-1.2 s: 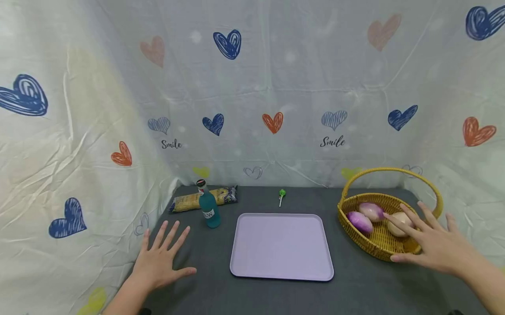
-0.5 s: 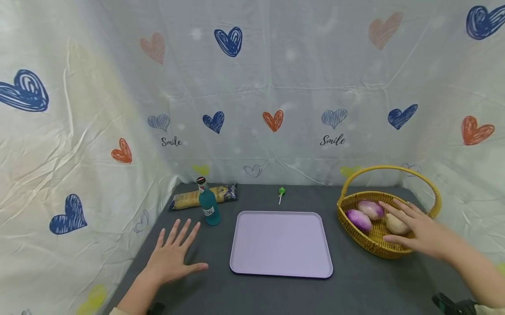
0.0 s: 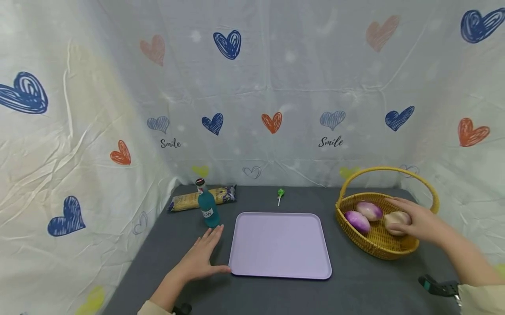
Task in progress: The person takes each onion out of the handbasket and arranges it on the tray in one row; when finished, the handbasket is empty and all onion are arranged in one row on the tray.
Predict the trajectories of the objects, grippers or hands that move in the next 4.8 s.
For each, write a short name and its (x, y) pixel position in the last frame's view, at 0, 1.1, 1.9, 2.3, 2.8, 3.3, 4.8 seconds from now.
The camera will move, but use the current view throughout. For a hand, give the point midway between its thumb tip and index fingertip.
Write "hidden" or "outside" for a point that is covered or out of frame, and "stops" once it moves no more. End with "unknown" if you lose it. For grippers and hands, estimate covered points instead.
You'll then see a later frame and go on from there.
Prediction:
white onion: (397, 223) (392, 219) (378, 208) (367, 206) (353, 205) (342, 206) (315, 208)
right hand: (385, 214) (386, 221) (376, 212) (366, 211) (352, 211) (340, 211) (314, 214)

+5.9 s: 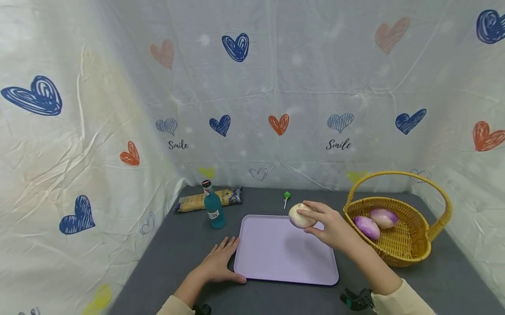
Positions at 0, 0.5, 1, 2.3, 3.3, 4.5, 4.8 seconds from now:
white onion: (301, 216) (291, 219) (280, 221) (257, 236) stops
right hand: (301, 222) (289, 224) (279, 227) (254, 241) (251, 241) (267, 227) (274, 225)

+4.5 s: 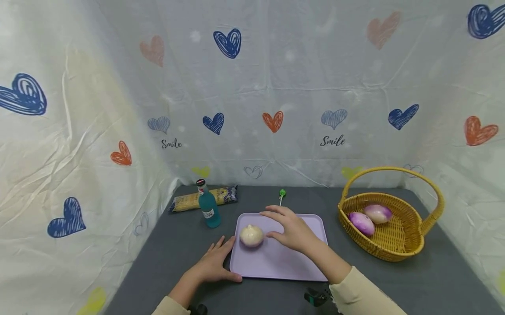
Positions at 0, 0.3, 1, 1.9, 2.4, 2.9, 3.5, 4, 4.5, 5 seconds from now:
right hand: (263, 226) (270, 223) (288, 218) (310, 213) (325, 208) (342, 207) (359, 210) (373, 212) stops

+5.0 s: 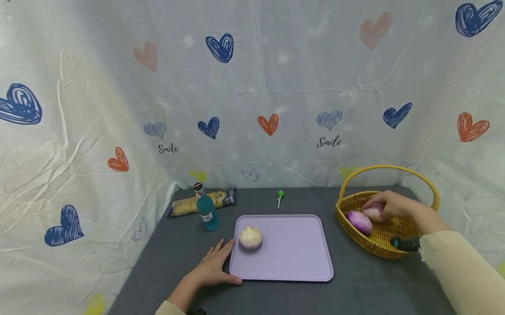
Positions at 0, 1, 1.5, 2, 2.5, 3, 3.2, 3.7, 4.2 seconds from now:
pale purple and white onion: (375, 212) (373, 204) (371, 203) (371, 203) (367, 205) (361, 206) (358, 207) (349, 207) (340, 207)
right hand: (369, 215) (369, 206) (366, 206) (366, 205) (365, 209) (360, 211) (356, 211) (347, 211) (337, 212)

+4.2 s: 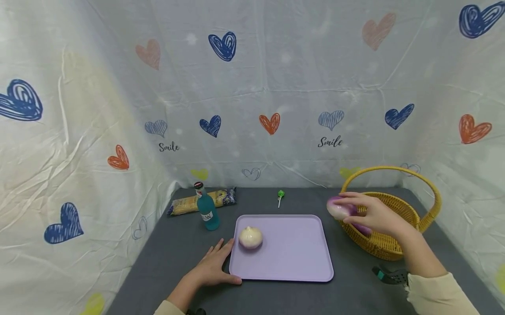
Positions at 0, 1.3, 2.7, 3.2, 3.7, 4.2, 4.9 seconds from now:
pale purple and white onion: (342, 208) (309, 215) (284, 234) (283, 235) (277, 237) (274, 239) (280, 239)
right hand: (338, 213) (306, 221) (280, 238) (279, 240) (280, 238) (277, 239) (276, 241)

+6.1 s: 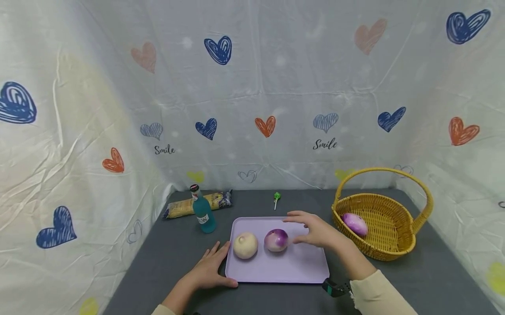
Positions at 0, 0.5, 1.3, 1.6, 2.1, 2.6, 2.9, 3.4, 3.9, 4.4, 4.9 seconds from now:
deep purple onion: (354, 225) (354, 225) (354, 225) (354, 225) (354, 225) (354, 225) (354, 225) (353, 222) (358, 216) (356, 212) (347, 214)
right hand: (286, 232) (304, 226) (324, 219) (336, 217) (349, 216) (354, 223) (353, 224) (350, 224) (356, 218) (353, 213) (344, 215)

